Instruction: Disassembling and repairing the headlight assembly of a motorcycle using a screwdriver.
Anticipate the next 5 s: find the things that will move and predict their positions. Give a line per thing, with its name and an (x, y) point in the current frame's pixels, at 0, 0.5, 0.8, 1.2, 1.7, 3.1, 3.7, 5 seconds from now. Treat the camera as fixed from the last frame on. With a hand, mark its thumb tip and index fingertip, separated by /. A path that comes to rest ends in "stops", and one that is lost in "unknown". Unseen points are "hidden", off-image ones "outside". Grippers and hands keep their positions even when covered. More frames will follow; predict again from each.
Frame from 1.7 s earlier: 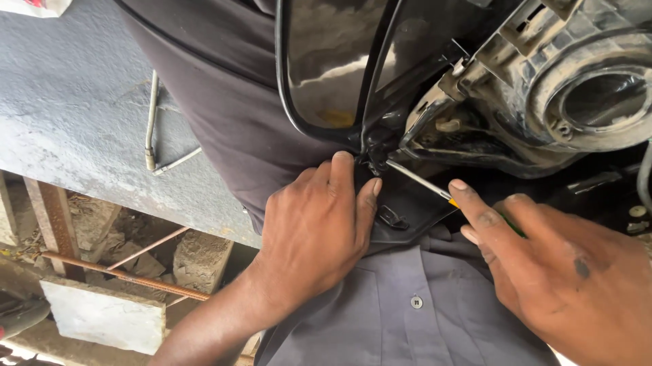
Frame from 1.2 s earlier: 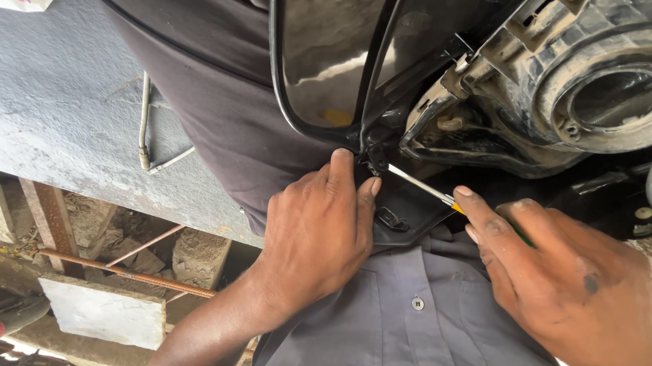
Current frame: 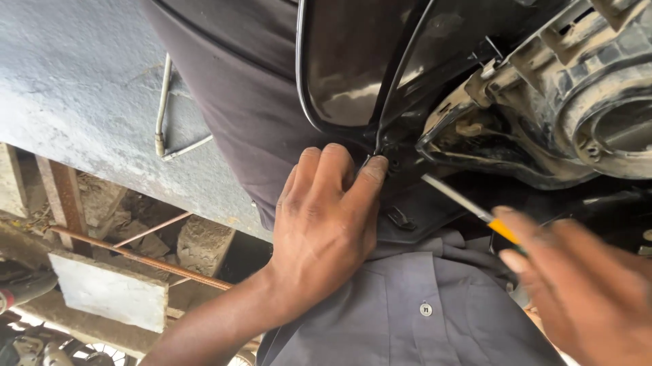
green and yellow flathead screwdriver: (501, 228) (604, 269) (519, 311) (552, 303) (587, 315) (642, 246) (586, 234) (520, 221)
motorcycle headlight assembly with black cowl: (514, 102) (572, 71) (572, 71) (572, 71) (572, 71) (572, 71) (562, 58) (546, 75)
small metal clip nut: (385, 163) (449, 245) (430, 271) (443, 286) (467, 299) (342, 206) hidden hidden
left hand: (371, 187)/(378, 156) (428, 261)/(435, 225) (409, 289)/(437, 260) (413, 296)/(412, 279) (434, 286)/(433, 296) (316, 241)/(320, 221) (351, 222)/(332, 223) (355, 210)/(343, 209)
right hand: (506, 261)/(503, 211) (557, 261)/(599, 228) (449, 276)/(443, 251) (443, 286)/(464, 261) (472, 296)/(484, 272) (565, 249)/(573, 225) (510, 230)/(512, 216) (459, 224)/(456, 217)

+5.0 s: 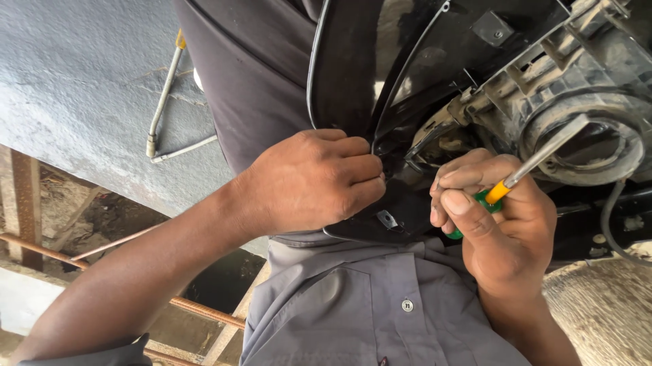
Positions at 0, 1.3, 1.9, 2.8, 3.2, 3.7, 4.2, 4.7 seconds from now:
green and yellow flathead screwdriver: (498, 192) (419, 183) (418, 188) (503, 194) (496, 209) (458, 230) (452, 226) (448, 237)
motorcycle headlight assembly with black cowl: (509, 107) (503, 115) (494, 123) (551, 102) (532, 117) (501, 125) (491, 129) (489, 132)
small metal clip nut: hidden hidden (378, 168) (344, 210) (367, 186) (387, 166) (384, 165) (383, 160)
left hand: (365, 190)/(356, 187) (362, 183)/(364, 177) (358, 189)/(365, 182) (325, 230)/(328, 204) (407, 182)/(377, 164) (367, 183)/(366, 175) (368, 184)/(362, 183) (411, 212)/(354, 190)
right hand: (455, 195)/(452, 191) (386, 186)/(393, 163) (390, 183)/(393, 165) (487, 211)/(506, 154) (484, 232)/(511, 176) (464, 273)/(451, 226) (462, 273)/(442, 219) (471, 281)/(431, 228)

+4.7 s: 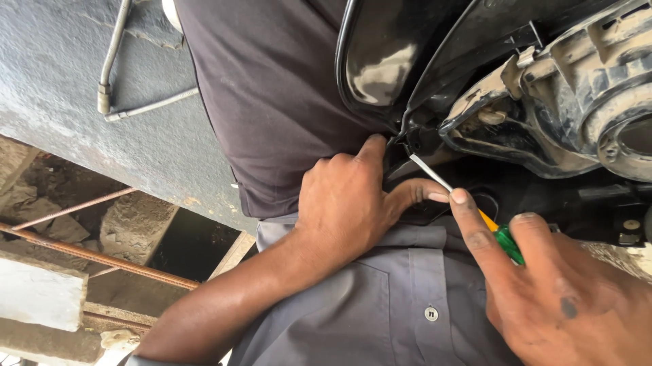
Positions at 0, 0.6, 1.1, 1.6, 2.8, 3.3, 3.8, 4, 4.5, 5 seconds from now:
green and yellow flathead screwdriver: (485, 219) (474, 217) (471, 216) (471, 217) (464, 208) (491, 230) (496, 223) (495, 217) (484, 209) (459, 214)
motorcycle headlight assembly with black cowl: (545, 91) (543, 85) (550, 77) (563, 72) (564, 65) (563, 67) (555, 77) (558, 83) (558, 87) (559, 76)
small metal clip nut: (406, 145) (406, 145) (406, 145) (406, 145) (406, 145) (406, 145) (406, 145) (423, 146) stops
left hand: (446, 198)/(374, 172) (433, 181)/(371, 170) (432, 173)/(369, 163) (432, 171)/(371, 164) (424, 159)/(371, 161) (431, 172)/(376, 163) (424, 163)/(377, 178) (414, 152)/(383, 174) (411, 155)/(382, 175) (420, 185)/(387, 160)
right hand: (513, 267)/(466, 209) (495, 249)/(459, 202) (492, 244)/(453, 191) (489, 248)/(453, 192) (480, 243)/(446, 179) (489, 260)/(489, 213) (493, 248)/(504, 201) (489, 240)/(500, 195) (478, 231)/(487, 189) (458, 252)/(452, 203)

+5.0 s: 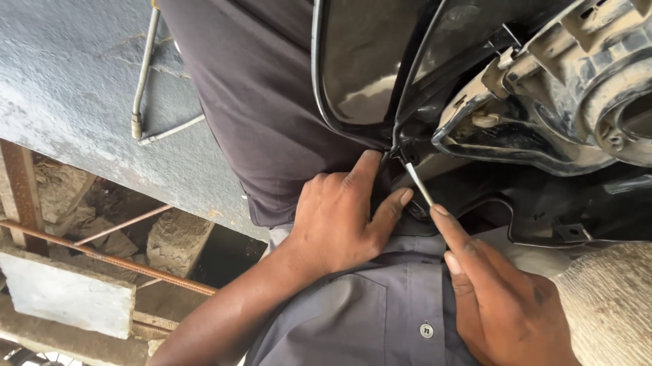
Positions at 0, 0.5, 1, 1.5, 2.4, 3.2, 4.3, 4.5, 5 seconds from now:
green and yellow flathead screwdriver: (444, 224) (434, 217) (439, 222) (638, 186) (533, 173) (521, 122) (508, 107) (509, 100) (502, 98)
motorcycle headlight assembly with black cowl: (530, 97) (525, 85) (535, 89) (539, 82) (594, 81) stops
small metal clip nut: (407, 156) (407, 156) (407, 156) (407, 156) (347, 144) (417, 170) (419, 147) (423, 142) (423, 154)
small black screw: hidden hidden hidden hidden hidden (379, 168) (452, 167) (435, 158) (434, 161)
left hand: (404, 194)/(374, 172) (414, 189)/(366, 179) (408, 182)/(370, 186) (384, 183)/(358, 183) (330, 174)/(358, 91) (389, 191)/(422, 132) (406, 162)/(386, 55) (408, 163)/(393, 67) (403, 169)/(407, 104)
right hand: (444, 260)/(436, 213) (440, 255)/(431, 207) (449, 255)/(440, 209) (579, 237)/(600, 202) (536, 222)/(562, 156) (440, 213)/(471, 143) (452, 178)/(468, 152) (435, 168)/(460, 152) (431, 165)/(453, 148)

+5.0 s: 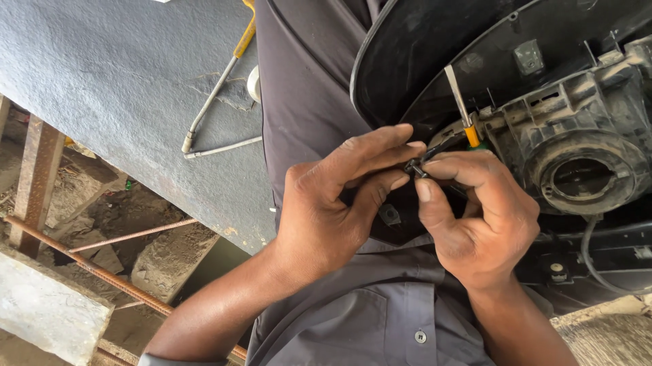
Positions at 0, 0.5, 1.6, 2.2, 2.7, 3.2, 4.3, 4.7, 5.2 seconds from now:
small metal clip nut: (413, 166) (409, 168) (410, 172) (413, 173) (406, 172) (403, 173) (403, 179) (395, 177) (392, 182)
small black screw: (421, 173) (417, 172) (420, 176) (423, 176) (417, 175) (414, 176) (412, 181) (405, 180) (403, 181)
left hand: (397, 173)/(403, 127) (399, 170)/(405, 137) (400, 173)/(404, 133) (402, 170)/(405, 130) (397, 174)/(396, 133) (392, 171)/(393, 135) (395, 179)/(405, 161) (395, 186)/(399, 160) (387, 182)/(397, 168)
right hand: (418, 175)/(435, 165) (422, 172)/(429, 163) (416, 177)/(433, 165) (420, 173)/(431, 169) (410, 175)/(429, 167) (409, 173)/(424, 169) (412, 184)/(419, 174) (403, 185)/(415, 172) (401, 180)/(413, 173)

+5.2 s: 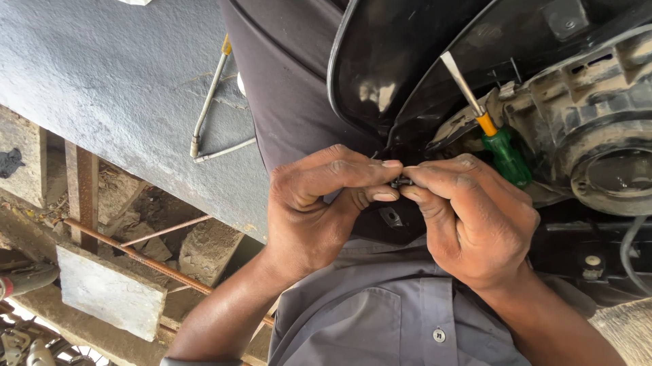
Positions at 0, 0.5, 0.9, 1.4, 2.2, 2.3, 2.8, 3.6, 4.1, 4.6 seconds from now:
green and yellow flathead screwdriver: (486, 124) (486, 124) (486, 124) (486, 124) (485, 123) (486, 128) (464, 140) (476, 134) stops
small metal clip nut: (395, 183) (394, 186) (394, 189) (395, 186) (385, 174) (381, 171) (375, 170) (396, 194) (407, 207) (410, 213)
small black screw: (405, 182) (405, 184) (405, 187) (402, 186) (396, 179) (388, 179) (389, 177) (407, 196) (417, 206) (420, 211)
left hand: (386, 186)/(395, 171) (386, 186)/(395, 176) (377, 181)/(394, 178) (385, 182)/(396, 176) (384, 184)/(404, 157) (375, 177)/(399, 152) (375, 185)/(394, 149) (395, 214)/(423, 204) (385, 205)/(414, 189) (385, 207)/(412, 199)
right hand: (403, 181)/(417, 172) (402, 184)/(414, 177) (403, 187)/(415, 183) (406, 182)/(412, 186) (489, 171)/(500, 127) (506, 155)/(514, 112) (468, 182)/(488, 143) (425, 221)/(428, 198) (413, 206)/(428, 192) (414, 215)/(420, 202)

